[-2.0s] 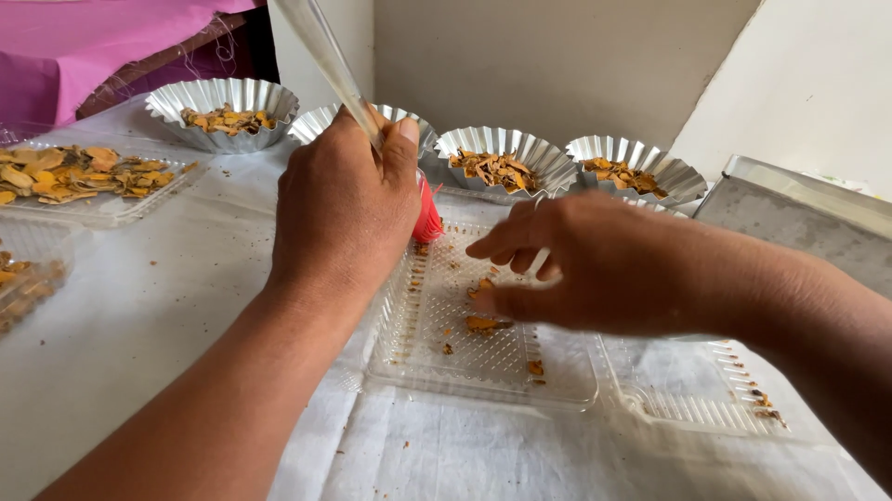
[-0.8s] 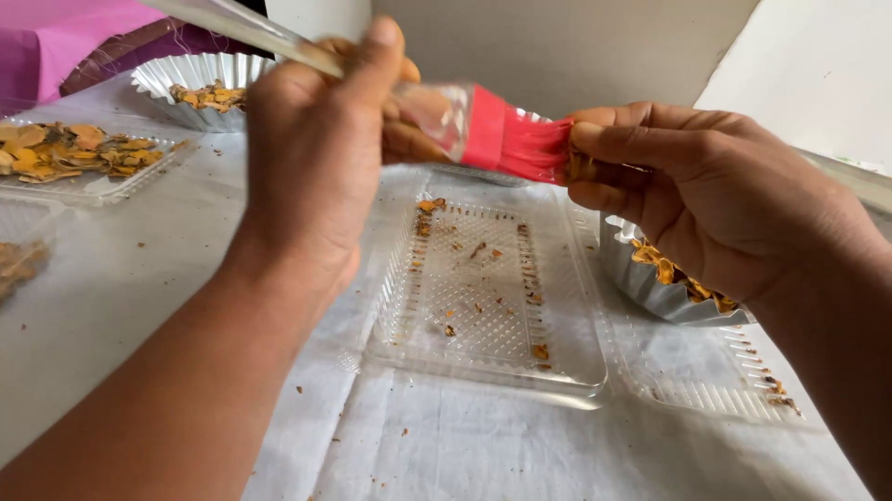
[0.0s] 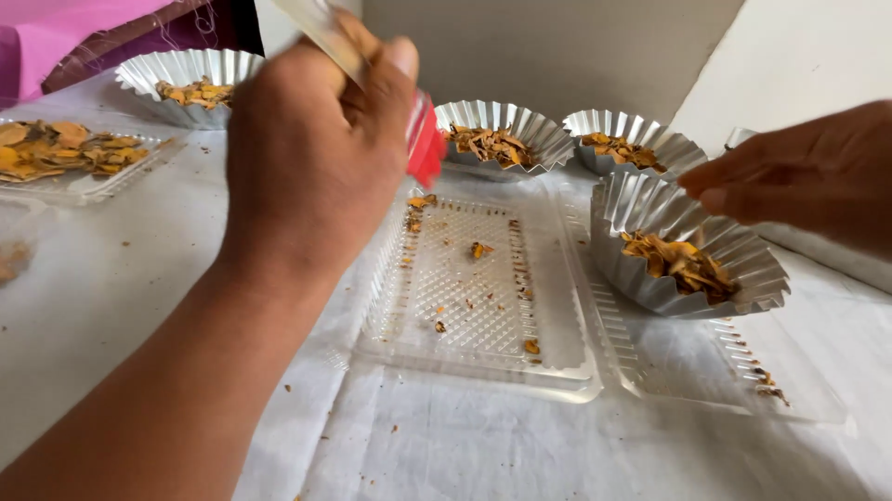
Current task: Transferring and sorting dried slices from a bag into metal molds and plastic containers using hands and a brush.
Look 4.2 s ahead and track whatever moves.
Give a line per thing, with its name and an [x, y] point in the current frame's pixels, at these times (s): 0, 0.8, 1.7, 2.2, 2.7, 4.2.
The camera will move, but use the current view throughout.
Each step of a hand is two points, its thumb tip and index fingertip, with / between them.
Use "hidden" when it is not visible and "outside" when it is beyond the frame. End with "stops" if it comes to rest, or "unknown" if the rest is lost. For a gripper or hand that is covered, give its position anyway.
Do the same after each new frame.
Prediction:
red silicone brush with clear handle: [357, 70] [407, 77] [380, 72] [383, 71] [387, 72] [394, 72]
left hand: [389, 33]/[363, 110] [472, 102]/[448, 138] [419, 89]/[403, 137] [420, 89]/[403, 135] [421, 90]/[408, 121] [425, 94]/[410, 120]
right hand: [707, 187]/[689, 168] [676, 187]/[658, 178] [502, 217]/[464, 207] [532, 240]/[523, 232] [507, 236]/[497, 225] [503, 210]/[474, 213]

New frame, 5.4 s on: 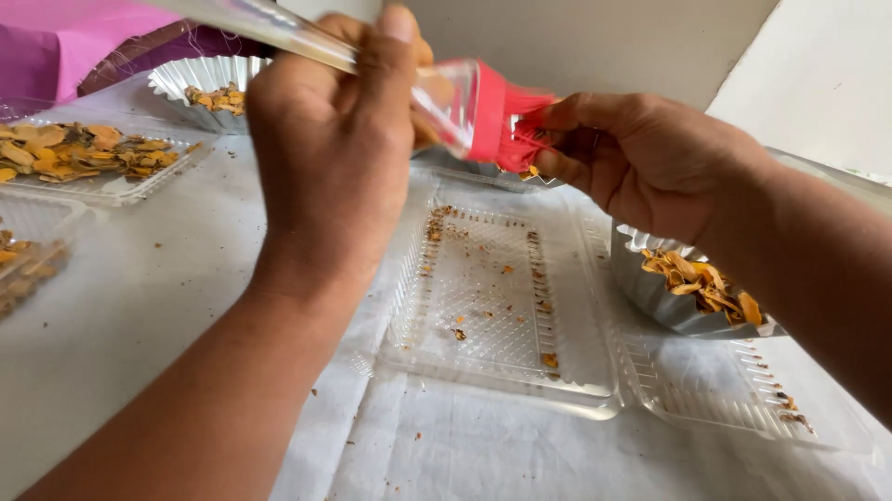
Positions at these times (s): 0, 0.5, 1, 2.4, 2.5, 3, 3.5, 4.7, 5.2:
red silicone brush with clear handle: [348, 58] [379, 89] [419, 144] [249, 85] [260, 92] [260, 119] [333, 99] [291, 92] [243, 62]
open clear plastic clamshell container: [599, 309] [599, 309] [601, 310] [351, 265] stops
fluted metal mold: [693, 281] [693, 281] [704, 268] [711, 279] stops
left hand: [389, 4]/[416, 70] [425, 55]/[427, 121] [459, 143]/[454, 204] [284, 73]/[297, 137] [293, 86]/[305, 149] [286, 117]/[287, 182] [356, 39]/[343, 134] [340, 59]/[339, 130] [215, 31]/[257, 26]
right hand: [547, 121]/[540, 124] [728, 189]/[708, 190] [735, 257]/[737, 252] [745, 157]/[756, 156] [671, 140]/[673, 127] [503, 236]/[498, 249] [508, 224]/[509, 230] [647, 127]/[631, 144] [768, 230]/[740, 222]

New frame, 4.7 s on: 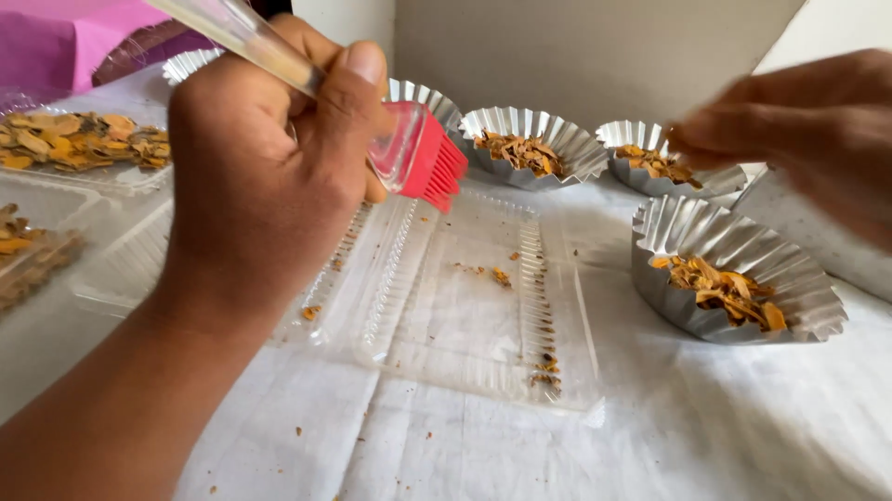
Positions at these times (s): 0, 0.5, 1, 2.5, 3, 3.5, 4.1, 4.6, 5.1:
red silicone brush with clear handle: [309, 81] [257, 50] [318, 205] hidden [344, 292] stops
fluted metal mold: [732, 273] [732, 273] [732, 273] [732, 273] [732, 273] [732, 273] [732, 273] [732, 273] [773, 276]
small clear plastic bag: hidden hidden hidden hidden outside [827, 219] [835, 202] [838, 197] outside
bunch of dried orange slices: [722, 289] [722, 289] [722, 289] [722, 289] [722, 289] [722, 289] [722, 289] [722, 289] [742, 297]
left hand: [362, 46]/[358, 125] [228, 14]/[270, 13] [422, 186]/[451, 163] [689, 194]/[656, 258] [870, 181]/[807, 197] [808, 100]/[738, 194] [797, 179]/[774, 204] [739, 188]/[725, 179] [809, 295]/[760, 280]
right hand: [680, 127]/[660, 145] [797, 238]/[767, 229] [757, 233]/[744, 227] unknown

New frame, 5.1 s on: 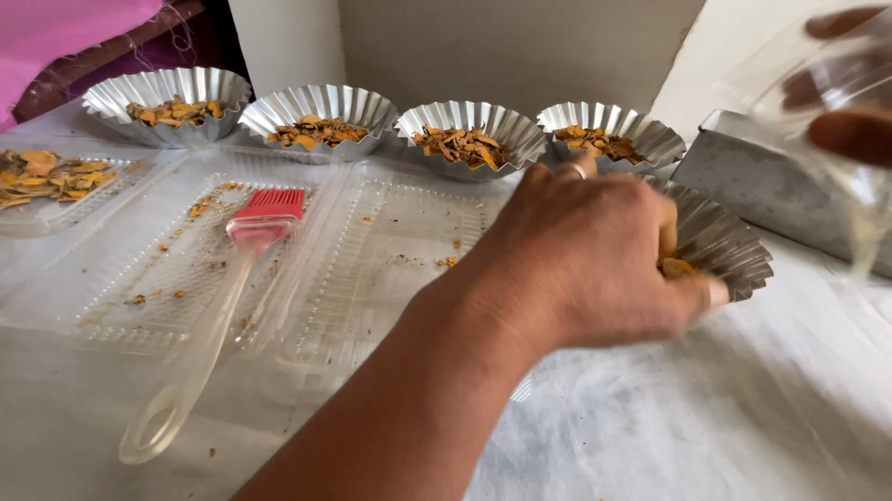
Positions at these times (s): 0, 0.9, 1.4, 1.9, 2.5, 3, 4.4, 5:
fluted metal mold: [690, 244] [629, 252] [593, 272] stops
small clear plastic bag: [822, 125] [735, 188] [720, 199] [714, 194] [722, 193] [697, 205] [697, 169] [773, 181]
bunch of dried orange slices: [676, 267] [620, 277] [611, 288] [608, 281] [610, 190] [594, 202] [589, 275] [604, 292]
left hand: [699, 260]/[665, 249] [563, 270]/[570, 264] [604, 311]/[567, 286] [593, 289]/[567, 273] [582, 199]/[556, 185] [649, 172]/[577, 177] [662, 168]/[609, 191] [606, 295]/[608, 298]
right hand: [804, 141]/[805, 35] [705, 240]/[671, 149] [695, 250]/[649, 163] [699, 251]/[649, 160] [702, 254]/[668, 147] [665, 264]/[645, 153] [682, 238]/[655, 103] [799, 161]/[724, 76]

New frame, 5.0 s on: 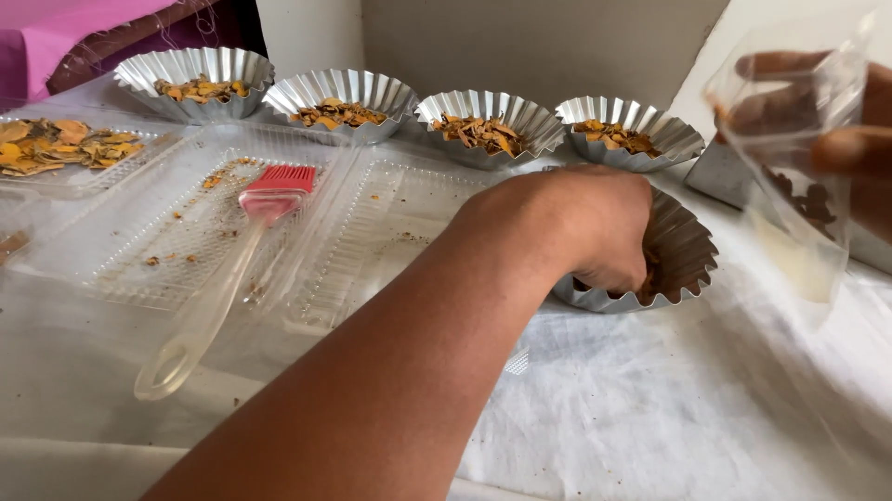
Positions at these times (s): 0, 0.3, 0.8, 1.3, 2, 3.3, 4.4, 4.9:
small clear plastic bag: [792, 174] [743, 171] [727, 179] [722, 177] [715, 166] [733, 156] [729, 173] [723, 175]
bunch of dried orange slices: [621, 274] [627, 282] [664, 134] [646, 152] [644, 176] [604, 276] [629, 289] [608, 155]
left hand: [621, 281]/[622, 285] [598, 266]/[624, 274] [662, 159]/[645, 149] [657, 104]/[617, 120] [605, 153]/[580, 162] [587, 270]/[585, 250] [609, 267]/[605, 263] [610, 188]/[590, 174]
right hand: [820, 153]/[747, 69] [730, 213]/[697, 123] [708, 239]/[690, 137] [698, 225]/[674, 134] [698, 216]/[683, 109] [718, 198]/[708, 100] [705, 217]/[684, 124] [704, 225]/[687, 121]

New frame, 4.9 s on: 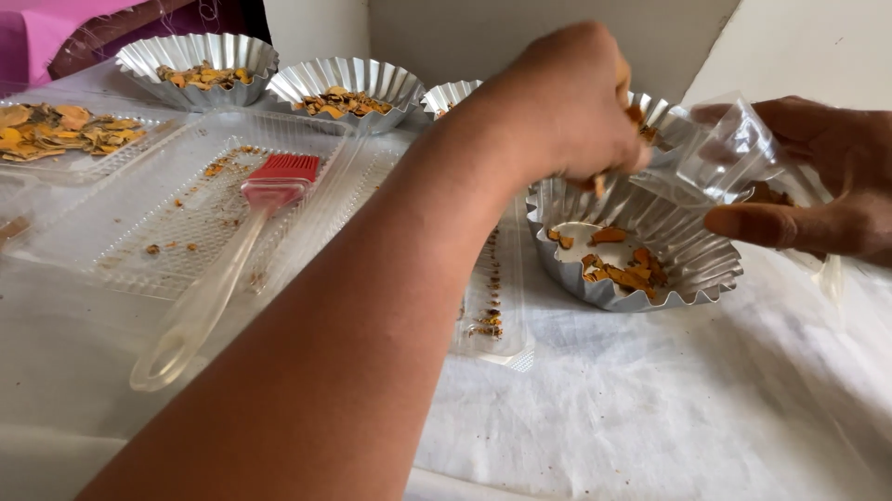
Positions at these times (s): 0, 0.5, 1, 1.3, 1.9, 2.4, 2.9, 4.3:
small clear plastic bag: [742, 170] [727, 176] [731, 165] [756, 186] [762, 136] [768, 142] [768, 148] [745, 159]
bunch of dried orange slices: [624, 146] [650, 176] [658, 174] [749, 193] [782, 204] [809, 213] [809, 222] [759, 188]
left hand: [624, 182]/[604, 167] [687, 108]/[633, 109] [636, 109]/[633, 95] [795, 74]/[750, 139] outside/[648, 106] [630, 277]/[621, 268] [629, 264]/[636, 263] [649, 100]/[661, 93]
right hand: [721, 221]/[705, 114] [701, 228]/[685, 135] [703, 214]/[689, 114] [701, 222]/[689, 136] [743, 193]/[735, 91] [746, 184]/[743, 76] [739, 189]/[735, 89] [704, 212]/[691, 113]

